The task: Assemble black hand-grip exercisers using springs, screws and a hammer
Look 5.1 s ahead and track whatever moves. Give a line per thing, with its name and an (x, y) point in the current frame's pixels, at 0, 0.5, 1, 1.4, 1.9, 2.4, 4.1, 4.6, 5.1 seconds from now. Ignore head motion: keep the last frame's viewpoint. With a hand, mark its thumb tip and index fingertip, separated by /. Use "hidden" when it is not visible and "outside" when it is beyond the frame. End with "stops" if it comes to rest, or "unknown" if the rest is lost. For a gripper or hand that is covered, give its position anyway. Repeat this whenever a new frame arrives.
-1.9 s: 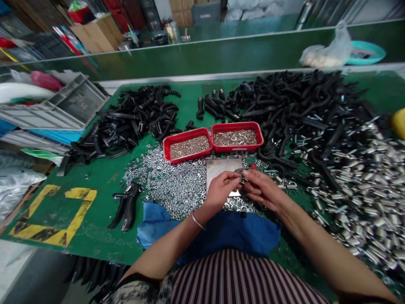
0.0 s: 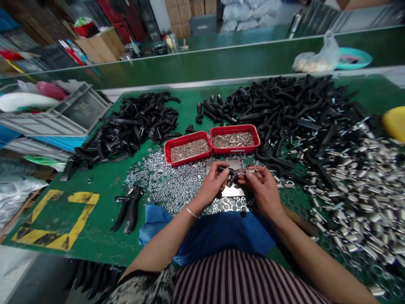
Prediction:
short black grip lever handle: (227, 172) (233, 187) (209, 180) (226, 169) (229, 171) (220, 173) (220, 180) (220, 189) (216, 196)
silver metal spring: (251, 172) (240, 177) (206, 154) (220, 158) (224, 164) (207, 151) hidden hidden (214, 194)
left hand: (230, 172)/(229, 168) (243, 185)/(242, 186) (214, 155)/(214, 161) (225, 161)/(226, 162) (230, 165)/(231, 163) (215, 153)/(218, 156) unknown
right hand: (247, 172)/(250, 169) (236, 176)/(236, 175) (223, 209)/(225, 212) (236, 164)/(235, 164) (230, 174)/(234, 172) (299, 161)/(293, 161) (232, 175)/(234, 189) (225, 203)/(234, 207) (229, 201)/(230, 209)

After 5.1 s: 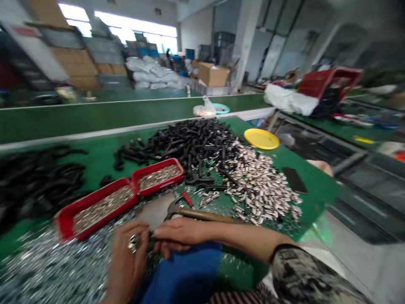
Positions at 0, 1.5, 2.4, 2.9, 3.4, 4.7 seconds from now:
wooden-handled claw hammer: (206, 216) (207, 198) (193, 204) (186, 197) (192, 193) (198, 191)
short black grip lever handle: (148, 243) (151, 222) (158, 220) (157, 219) (158, 218) (158, 214)
silver metal spring: (134, 242) (160, 207) (160, 207) (160, 207) (160, 207) (156, 206)
left hand: (145, 233)/(149, 230) (149, 179)/(152, 179) (151, 209)/(149, 214) (162, 225)/(148, 202) (161, 225)/(145, 201) (148, 219)/(146, 221)
right hand: (150, 240)/(159, 249) (201, 205)/(205, 203) (186, 210)/(188, 207) (181, 210)/(170, 196) (182, 204)/(177, 188) (170, 208)/(174, 198)

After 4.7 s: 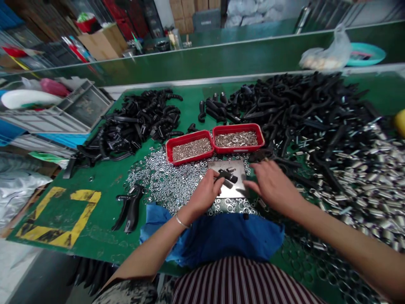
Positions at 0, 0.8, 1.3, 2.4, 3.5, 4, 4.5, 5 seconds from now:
wooden-handled claw hammer: (275, 176) (298, 183) stops
short black grip lever handle: (227, 177) (229, 169) (232, 164) (235, 191) (252, 190) (240, 204) (243, 210) (241, 209)
hooked black grip handle: (202, 111) (202, 111) (202, 111) (202, 111) (202, 98) (224, 196) (225, 198) (227, 191)
silver metal spring: (231, 171) (240, 167) hidden (238, 177) (258, 165) (242, 176) (241, 180) (240, 176)
left hand: (223, 179)/(220, 180) (228, 172)/(223, 173) (233, 169)/(228, 171) (234, 200)/(232, 194) (203, 108)/(202, 102) (228, 177)/(235, 192) (233, 178)/(238, 188) (237, 176)/(237, 189)
right hand: (247, 180)/(250, 172) (237, 173)/(242, 179) (237, 159)/(245, 168) (244, 183)/(237, 192) (256, 164)/(251, 170) (242, 181)/(243, 183) (243, 183)/(246, 185) (240, 181)/(243, 184)

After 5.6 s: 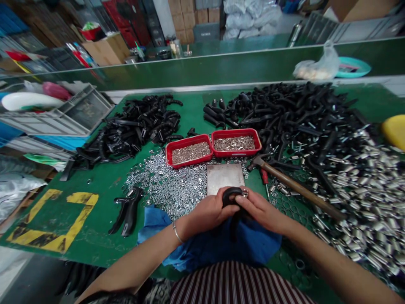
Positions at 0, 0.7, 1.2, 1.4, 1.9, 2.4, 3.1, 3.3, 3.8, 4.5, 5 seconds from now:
wooden-handled claw hammer: (296, 187) (296, 187) (296, 187) (296, 187) (296, 187) (296, 187) (285, 180) (286, 175) (268, 186) (308, 202) (291, 191)
red-handled screwdriver: (265, 179) (265, 179) (265, 179) (265, 179) (265, 179) (265, 179) (265, 179) (265, 179) (265, 179) (265, 179) (251, 172)
short black grip lever handle: (237, 220) (223, 193) (221, 193) (221, 193) (221, 193) (221, 193) (228, 190) (230, 190) (228, 191) (222, 194) (223, 195)
hooked black grip handle: (228, 199) (214, 186) (214, 183) (214, 183) (214, 183) (215, 183) (220, 180) (221, 180) (220, 181) (232, 191) (234, 191)
silver metal spring: (244, 193) (232, 178) (233, 181) (233, 181) (233, 181) (232, 181) (229, 178) (231, 178) (231, 180) (228, 174) (225, 173)
left hand: (236, 205)/(231, 189) (231, 178)/(228, 174) unknown
right hand: (236, 196)/(233, 201) (243, 157)/(242, 155) (236, 142)/(237, 143) (236, 140)/(235, 140) (244, 165)/(243, 164) (238, 173)/(240, 177) (276, 177)/(284, 177) (274, 175)/(277, 171) (263, 186)/(262, 191) (303, 188)/(299, 193) (251, 175)/(258, 174)

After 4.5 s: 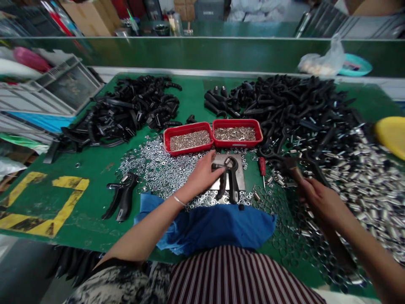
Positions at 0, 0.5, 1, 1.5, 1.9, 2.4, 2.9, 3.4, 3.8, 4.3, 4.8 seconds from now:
wooden-handled claw hammer: (309, 193) (295, 181) stops
red-handled screwdriver: (263, 170) (252, 164) (243, 156) (241, 155) (231, 164) (232, 157) (258, 162) hidden hidden hidden (259, 166)
left hand: (223, 169)/(221, 155) (226, 175)/(223, 165) (226, 175)/(223, 164) (226, 175)/(222, 164) (226, 175)/(223, 165) (225, 175)/(222, 166) (197, 146)/(198, 144) (183, 140)/(185, 141) (182, 140)/(186, 138) (183, 138)/(186, 138) (205, 158)/(207, 159)
right hand: (303, 180)/(297, 185) (251, 166)/(258, 166) (235, 155)/(237, 154) (232, 157)/(234, 156) (222, 162)/(225, 160) (219, 162)/(222, 159) (249, 156)/(252, 155) (196, 139)/(196, 140) (194, 135)/(193, 134) (230, 157)/(234, 159) (225, 169)/(226, 170)

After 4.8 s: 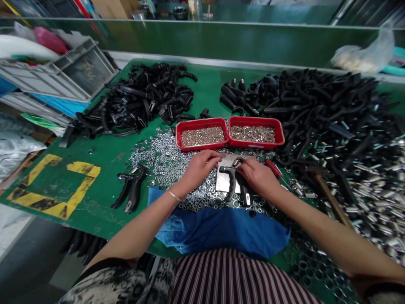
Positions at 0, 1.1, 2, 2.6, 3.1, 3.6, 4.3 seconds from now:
wooden-handled claw hammer: (331, 198) (339, 200) (276, 183) (293, 190) (286, 190) (292, 165) (274, 182)
short black grip lever handle: (231, 182) (234, 187) (231, 184) (232, 182) (232, 186) (233, 185) (233, 174)
left hand: (219, 157)/(221, 158) (236, 174)/(235, 171) (199, 128)/(202, 128) (237, 156)/(239, 157) (240, 159)/(238, 162) (241, 172)/(238, 170) (237, 183)/(231, 180)
right hand: (239, 171)/(239, 171) (324, 195)/(332, 201) (269, 181)/(265, 185) (285, 184)/(280, 194) (281, 188)/(271, 191) (285, 168)/(279, 175) (272, 184)/(272, 191)

